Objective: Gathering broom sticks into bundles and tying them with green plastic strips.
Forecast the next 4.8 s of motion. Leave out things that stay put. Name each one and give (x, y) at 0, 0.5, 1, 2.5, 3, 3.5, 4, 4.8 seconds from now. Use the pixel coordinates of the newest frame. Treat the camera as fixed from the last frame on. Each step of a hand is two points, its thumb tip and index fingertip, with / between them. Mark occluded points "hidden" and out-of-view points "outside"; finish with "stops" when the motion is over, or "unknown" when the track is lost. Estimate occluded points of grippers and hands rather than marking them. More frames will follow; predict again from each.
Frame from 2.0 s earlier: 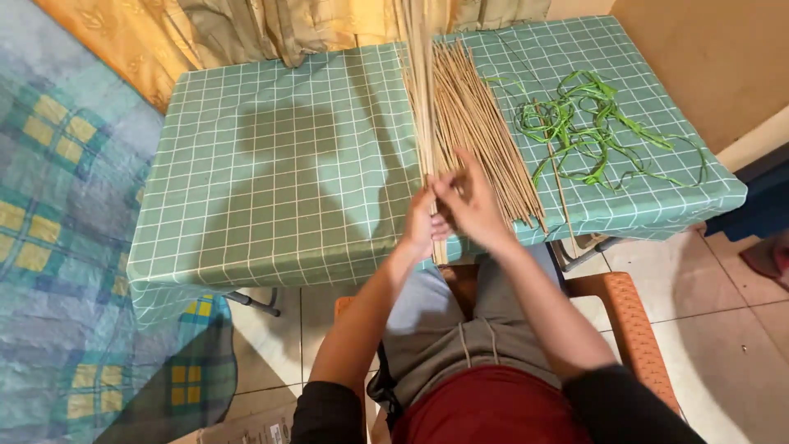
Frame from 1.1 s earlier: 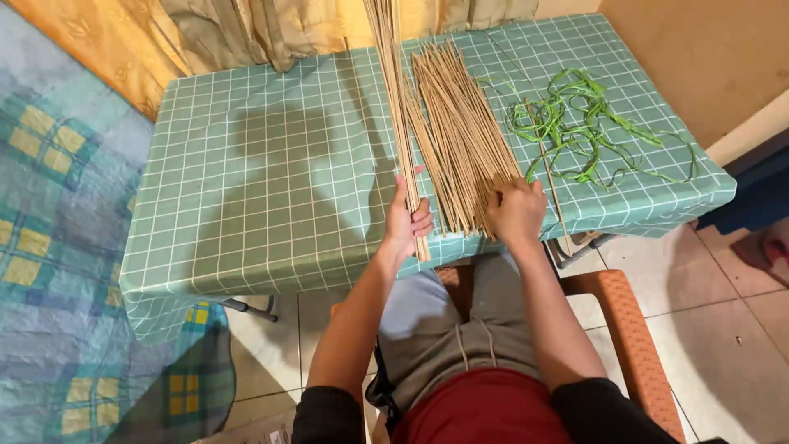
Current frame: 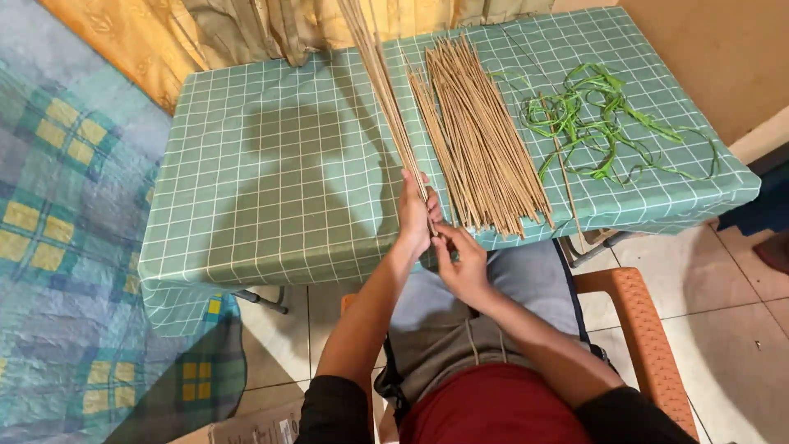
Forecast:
bundle of broom sticks: (388, 105) (382, 102) (388, 113) (393, 116) (383, 118) (343, 131) (368, 120) (380, 118)
left hand: (401, 170)/(429, 179) (397, 169)/(427, 185) (392, 164)/(422, 183) (427, 174)/(432, 191) (418, 167)/(433, 194) (439, 184)/(430, 213) (445, 184)/(432, 209) (446, 183)/(432, 209)
right hand: (435, 239)/(435, 230) (433, 239)/(434, 232) (472, 206)/(476, 212) (465, 220)/(459, 216) (439, 236)/(440, 236) (481, 223)/(456, 219) (441, 236)/(449, 219) (435, 236)/(444, 218)

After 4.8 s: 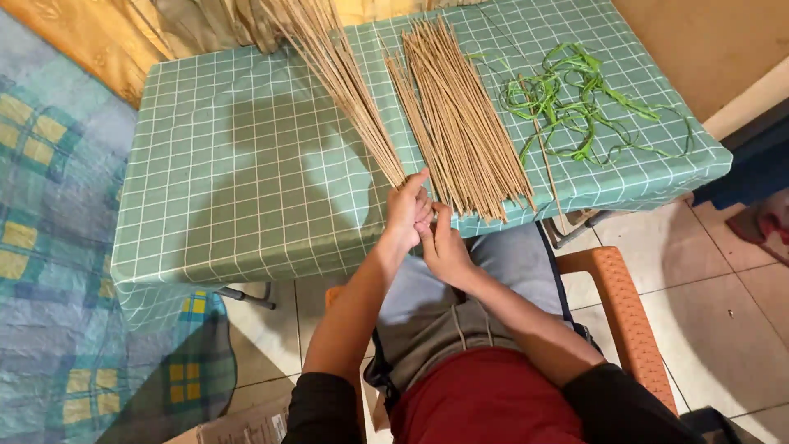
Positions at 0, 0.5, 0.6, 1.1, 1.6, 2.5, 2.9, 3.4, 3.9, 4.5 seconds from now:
bundle of broom sticks: (356, 105) (371, 103) (380, 100) (385, 104) (381, 103) (373, 102) (366, 103) (356, 105) (373, 103) (318, 106)
left hand: (427, 170)/(415, 197) (421, 168)/(407, 191) (424, 172)/(414, 194) (427, 175)/(415, 197) (402, 156)/(420, 184) (418, 158)/(414, 184) (410, 157)/(412, 182) (408, 158)/(414, 192) (407, 156)/(419, 185) (370, 171)/(409, 176)
right hand: (419, 224)/(428, 206) (477, 175)/(483, 176) (483, 173)/(488, 171) (505, 171)/(506, 137) (435, 205)/(436, 175) (420, 219)/(427, 195) (414, 222)/(415, 207) (428, 208)/(427, 194) (417, 237)/(420, 202) (447, 209)/(439, 194)

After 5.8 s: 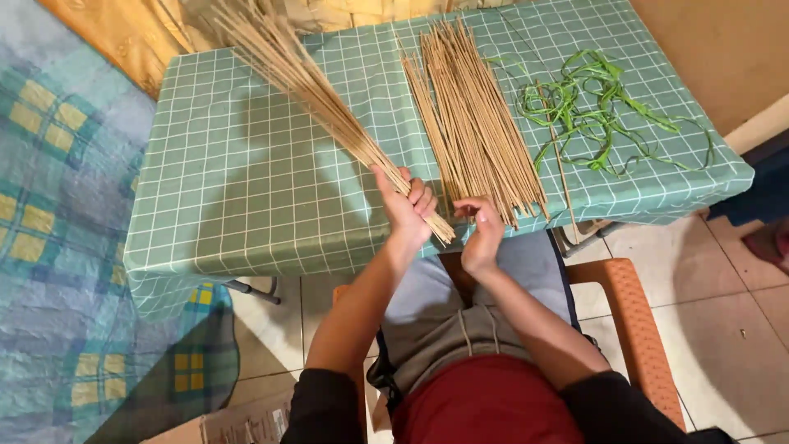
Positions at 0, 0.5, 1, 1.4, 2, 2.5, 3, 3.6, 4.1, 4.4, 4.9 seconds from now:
bundle of broom sticks: (329, 111) (353, 107) (366, 108) (364, 109) (389, 105) (331, 116) (332, 120) (388, 110) (399, 108) stops
left hand: (370, 169)/(407, 179) (378, 162)/(413, 177) (386, 161)/(416, 179) (383, 160)/(415, 176) (428, 157)/(428, 183) (391, 147)/(399, 178) (409, 156)/(409, 188) (384, 155)/(424, 176) (391, 153)/(433, 174) stops
right hand: (485, 211)/(455, 204) (493, 174)/(506, 166) (514, 162)/(515, 166) (532, 163)/(530, 154) (437, 218)/(434, 219) (481, 209)/(458, 218) (484, 211)/(453, 207) (417, 231)/(432, 202) (474, 180)/(482, 178) (487, 180)/(493, 183) (492, 177)/(498, 161)

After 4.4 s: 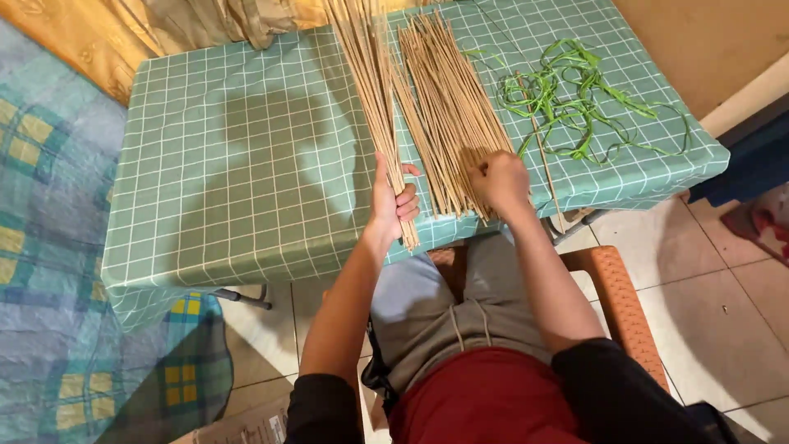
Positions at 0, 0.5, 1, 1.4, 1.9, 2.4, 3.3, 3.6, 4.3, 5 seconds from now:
bundle of broom sticks: (378, 107) (377, 106) (379, 108) (380, 107) (366, 112) (347, 113) (355, 113) (380, 108) (375, 110) (356, 110)
left hand: (373, 153)/(416, 173) (373, 154)/(414, 175) (376, 155)/(413, 177) (377, 153)/(414, 177) (410, 160)/(406, 184) (394, 148)/(407, 187) (375, 152)/(400, 183) (368, 154)/(407, 182) (367, 151)/(402, 180) (404, 156)/(404, 180)
right hand: (472, 175)/(478, 179) (477, 172)/(482, 156) (468, 174)/(478, 152) (496, 152)/(495, 130) (409, 222)/(404, 210) (416, 217)/(412, 209) (453, 181)/(461, 170) (500, 178)/(513, 173) (529, 164)/(523, 159) (410, 230)/(413, 229)

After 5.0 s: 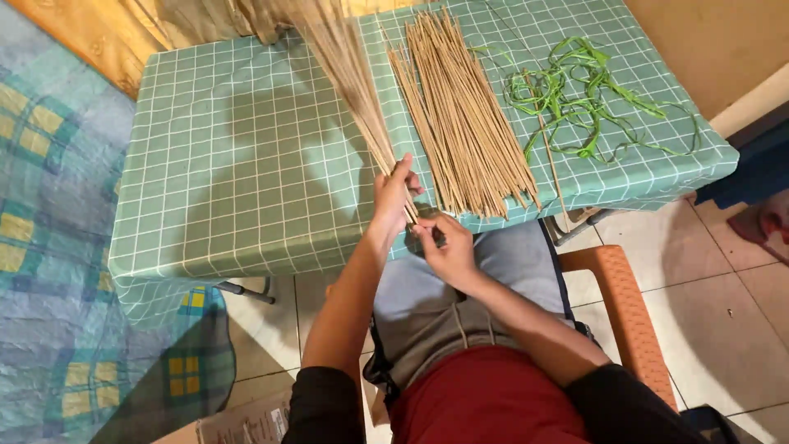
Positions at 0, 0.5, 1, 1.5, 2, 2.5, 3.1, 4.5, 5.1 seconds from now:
bundle of broom sticks: (364, 105) (333, 103) (348, 102) (352, 103) (355, 107) (358, 110) (357, 109) (329, 103) (313, 97)
left hand: (410, 151)/(410, 176) (392, 148)/(389, 174) (410, 153)/(400, 178) (413, 157)/(404, 179) (411, 157)/(400, 179) (413, 158)/(400, 182) (411, 159)/(399, 184) (383, 143)/(387, 174) (379, 144)/(377, 170)
right hand: (415, 225)/(418, 224) (417, 234)/(413, 217) (438, 197)/(435, 196) (465, 169)/(468, 172) (494, 159)/(496, 142) (492, 170)/(482, 146) (494, 172)/(488, 141) (402, 223)/(413, 205) (413, 244)/(400, 212)

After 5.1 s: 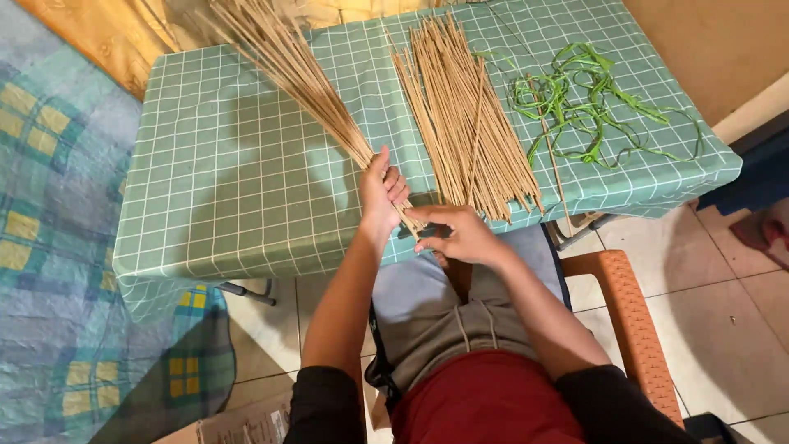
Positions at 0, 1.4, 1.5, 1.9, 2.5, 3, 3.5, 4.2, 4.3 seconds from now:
bundle of broom sticks: (320, 99) (353, 103) (354, 101) (344, 99) (343, 103) (334, 104) (311, 120) (317, 112) (333, 106)
thin broom stick: (477, 131) (487, 90) hidden hidden hidden hidden hidden hidden hidden
left hand: (385, 146)/(383, 172) (410, 153)/(403, 180) (410, 148)/(405, 180) (416, 157)/(406, 173) (414, 163)/(401, 174) (385, 146)/(402, 171) (392, 155)/(410, 185) (412, 161)/(410, 194) (422, 159)/(415, 191)
right hand: (418, 246)/(405, 214) (475, 181)/(472, 165) (456, 187)/(454, 166) (419, 216)/(413, 194) (422, 221)/(412, 213) (434, 209)/(422, 195) (438, 218)/(426, 200) (423, 229)/(430, 165) (428, 234)/(437, 170)

